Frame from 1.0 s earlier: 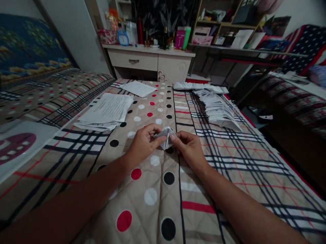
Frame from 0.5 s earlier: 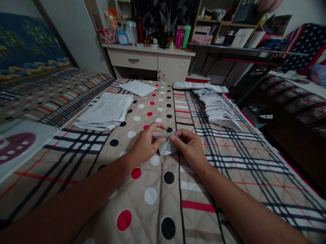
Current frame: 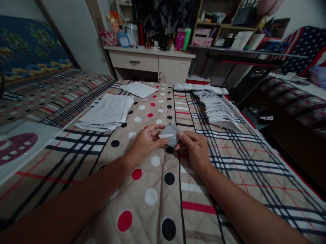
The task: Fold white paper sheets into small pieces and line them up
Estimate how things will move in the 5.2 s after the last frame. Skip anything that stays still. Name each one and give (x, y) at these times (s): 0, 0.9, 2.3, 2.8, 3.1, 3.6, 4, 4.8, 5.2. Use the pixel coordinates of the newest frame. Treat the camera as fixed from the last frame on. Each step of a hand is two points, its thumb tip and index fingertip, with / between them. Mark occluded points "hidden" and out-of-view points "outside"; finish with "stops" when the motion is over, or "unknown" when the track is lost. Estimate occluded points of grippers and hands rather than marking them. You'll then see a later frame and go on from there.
small folded white paper boat: (169, 135) (163, 143) (171, 139) (172, 139) (172, 140) (167, 135) (166, 136) (168, 139) (168, 140)
left hand: (171, 140)/(167, 129) (164, 133)/(164, 140) (168, 139)/(172, 140) (168, 138)/(172, 139) (167, 138)/(171, 140) (151, 135)/(159, 138) (163, 146)/(159, 140) (164, 142)/(163, 139) (163, 141)/(162, 140)
right hand: (178, 132)/(177, 145) (162, 149)/(171, 161) (172, 140)/(173, 142) (174, 140)/(174, 139) (176, 141)/(176, 141) (185, 135)/(178, 134) (175, 141)/(174, 140) (173, 140)/(176, 139) (170, 142)/(171, 140)

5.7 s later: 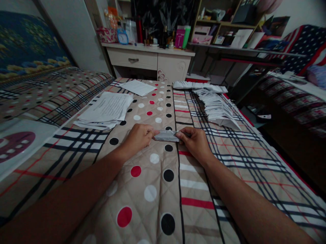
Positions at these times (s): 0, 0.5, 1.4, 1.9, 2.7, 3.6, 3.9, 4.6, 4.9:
small folded white paper boat: (166, 136) (168, 128) (174, 129) (166, 127) (164, 133) (209, 133) (222, 126) (222, 123) (221, 122)
left hand: (158, 132)/(154, 141) (165, 132)/(157, 137) (171, 136)/(170, 145) (163, 132)/(163, 133) (157, 136)/(162, 125) (167, 137)/(163, 118) (166, 137)/(163, 120) (164, 139)/(167, 135) (164, 139)/(167, 138)
right hand: (176, 133)/(176, 137) (178, 128)/(181, 133) (175, 130)/(177, 141) (180, 128)/(180, 128) (175, 134)/(172, 132) (220, 131)/(221, 132) (234, 126)/(234, 126) (232, 121)/(230, 121) (231, 120)/(230, 120)

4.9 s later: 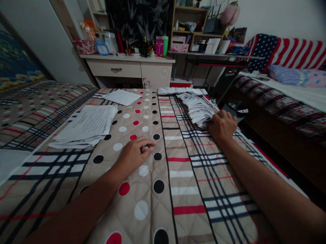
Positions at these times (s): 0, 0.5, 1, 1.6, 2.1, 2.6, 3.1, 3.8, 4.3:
white printed paper sheet: (89, 123) (89, 123) (89, 123) (89, 123) (91, 120) (121, 118) (150, 132) (149, 128) (149, 132)
left hand: (152, 148)/(156, 146) (152, 148)/(156, 147) (152, 147)/(156, 146) (124, 130)/(128, 128) (97, 134)/(98, 122) (119, 135)/(127, 132) (136, 148)/(145, 140) (135, 135)/(126, 119) (136, 137)/(134, 127)
right hand: (213, 120)/(213, 119) (205, 128)/(200, 125) (202, 129)/(200, 132) (159, 140)/(155, 139) (159, 139)/(155, 139) (160, 140)/(153, 127) (166, 138)/(159, 135) (165, 132)/(167, 123) (165, 134)/(166, 130)

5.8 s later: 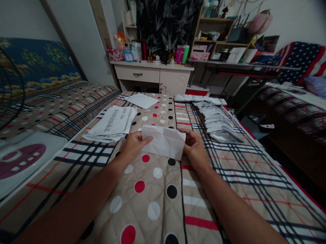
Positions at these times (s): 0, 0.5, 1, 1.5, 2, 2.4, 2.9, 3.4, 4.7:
white printed paper sheet: (164, 142) (165, 143) (164, 145) (164, 146) (168, 147) (161, 140) (162, 135) (162, 138) (163, 138)
left hand: (156, 138)/(152, 137) (157, 139)/(153, 139) (157, 141)/(154, 140) (152, 136)/(147, 143) (155, 140)/(151, 144) (153, 137)/(147, 138) (149, 137)/(151, 133) (152, 143)/(154, 136) (155, 143)/(155, 138)
right hand: (175, 141)/(178, 131) (183, 134)/(182, 139) (181, 134)/(181, 140) (180, 136)/(179, 139) (184, 135)/(183, 137) (174, 149)/(168, 144) (169, 147)/(166, 147) (167, 152)/(166, 145) (173, 144)/(171, 143)

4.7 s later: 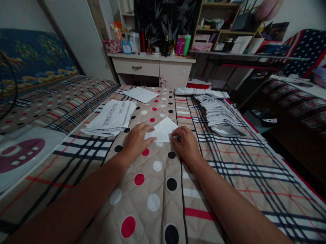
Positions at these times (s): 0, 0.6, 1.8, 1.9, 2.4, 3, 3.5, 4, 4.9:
left hand: (155, 137)/(155, 131) (149, 136)/(156, 138) (157, 140)/(163, 138) (157, 139)/(163, 138) (158, 143)/(162, 143) (158, 143)/(162, 142) (162, 142)/(164, 133) (161, 141)/(167, 136) (158, 135)/(159, 125)
right hand: (173, 138)/(171, 136) (181, 142)/(171, 138) (174, 137)/(170, 135) (174, 137)/(170, 136) (168, 146)/(163, 141) (177, 147)/(175, 139) (170, 147)/(168, 145) (171, 147)/(168, 145) (175, 137)/(180, 125)

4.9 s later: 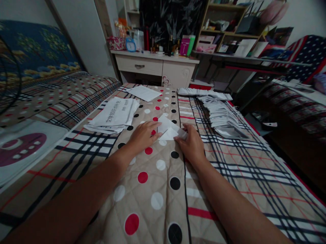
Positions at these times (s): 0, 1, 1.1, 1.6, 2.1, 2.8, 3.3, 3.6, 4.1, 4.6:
white printed paper sheet: (169, 129) (167, 139) (167, 139) (167, 143) (167, 141) (167, 141) (167, 141) (167, 142) stops
left hand: (161, 134)/(162, 124) (164, 143)/(167, 123) (164, 143)/(167, 123) (164, 142)/(168, 132) (165, 141)/(168, 133) (165, 142)/(171, 127) (165, 143)/(172, 126) (165, 142)/(171, 130) (166, 140)/(167, 136) (164, 137)/(166, 136)
right hand: (178, 137)/(183, 125) (171, 141)/(173, 132) (173, 140)/(174, 133) (175, 141)/(172, 140) (176, 140)/(172, 132) (175, 139)/(174, 133) (175, 140)/(174, 131) (176, 139)/(175, 135) (175, 140)/(172, 139) (173, 137)/(173, 138)

